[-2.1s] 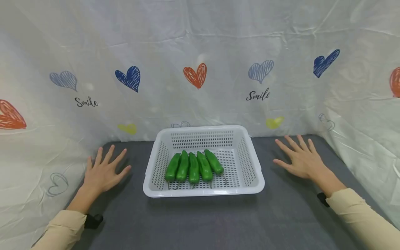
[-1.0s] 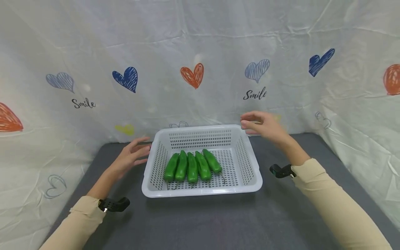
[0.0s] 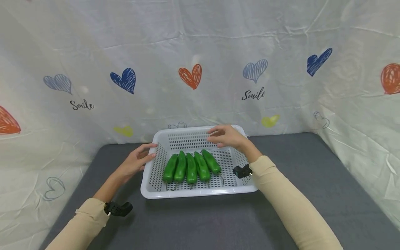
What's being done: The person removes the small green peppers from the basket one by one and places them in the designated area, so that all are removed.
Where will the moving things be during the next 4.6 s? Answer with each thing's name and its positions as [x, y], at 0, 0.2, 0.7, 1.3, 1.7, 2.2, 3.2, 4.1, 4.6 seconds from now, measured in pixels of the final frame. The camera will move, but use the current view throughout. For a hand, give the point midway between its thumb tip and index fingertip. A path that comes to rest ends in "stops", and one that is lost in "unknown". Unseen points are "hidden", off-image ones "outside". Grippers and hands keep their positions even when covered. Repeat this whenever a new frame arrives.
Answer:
small green pepper: [211, 162] [211, 162] [211, 162] [211, 162] [211, 162] [211, 162] [211, 159] [229, 126] [250, 128]
right hand: [206, 137] [203, 139] [201, 142] [201, 150] [202, 152] [201, 153] [202, 151] [221, 112] [244, 114]

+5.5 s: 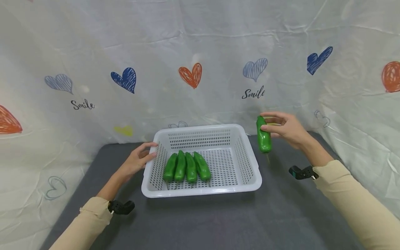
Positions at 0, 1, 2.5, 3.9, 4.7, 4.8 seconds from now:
small green pepper: [264, 135] [264, 149] stops
right hand: [260, 121] [259, 139] [263, 138] [243, 119] [215, 118] [213, 119]

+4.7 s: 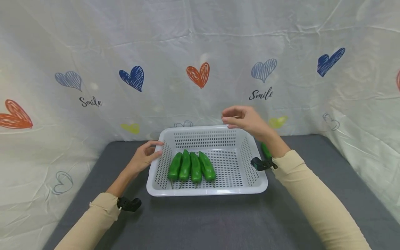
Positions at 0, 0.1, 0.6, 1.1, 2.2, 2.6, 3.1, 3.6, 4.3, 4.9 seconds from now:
right hand: [222, 118] [219, 119] [210, 124] [203, 127] [200, 141] [200, 149] [197, 152] stops

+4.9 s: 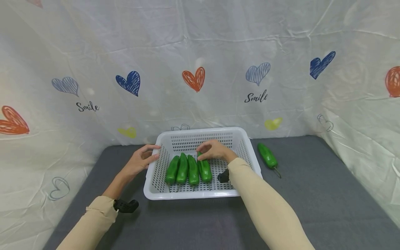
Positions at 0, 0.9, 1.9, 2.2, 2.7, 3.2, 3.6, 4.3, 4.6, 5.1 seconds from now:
small green pepper: [204, 167] [204, 157] [213, 143] [217, 139] [225, 135] [244, 133] [256, 135] [278, 143] [281, 146] [282, 151]
right hand: [196, 156] [195, 144] [205, 127] [209, 122] [219, 118] [238, 116] [252, 117] [273, 126] [277, 131] [278, 136]

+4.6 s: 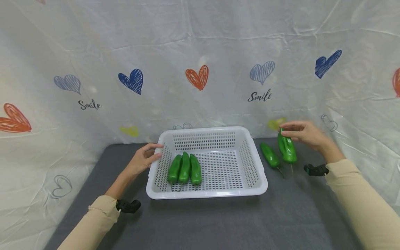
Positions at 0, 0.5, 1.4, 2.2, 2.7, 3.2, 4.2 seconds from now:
small green pepper: [287, 147] [287, 151] [285, 155] stops
right hand: [280, 131] [281, 136] [279, 140] [284, 138] [281, 129] [264, 127] [218, 123]

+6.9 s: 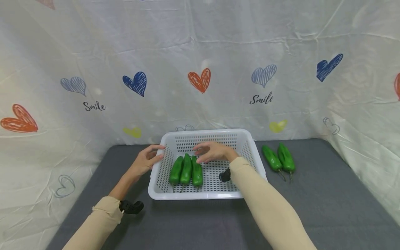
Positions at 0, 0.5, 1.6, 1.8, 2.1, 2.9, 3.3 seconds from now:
small green pepper: [197, 172] [197, 172] [197, 171] [198, 171] [199, 170] [200, 163] [202, 157]
right hand: [193, 156] [191, 159] [192, 159] [193, 159] [193, 158] [194, 149] [198, 142]

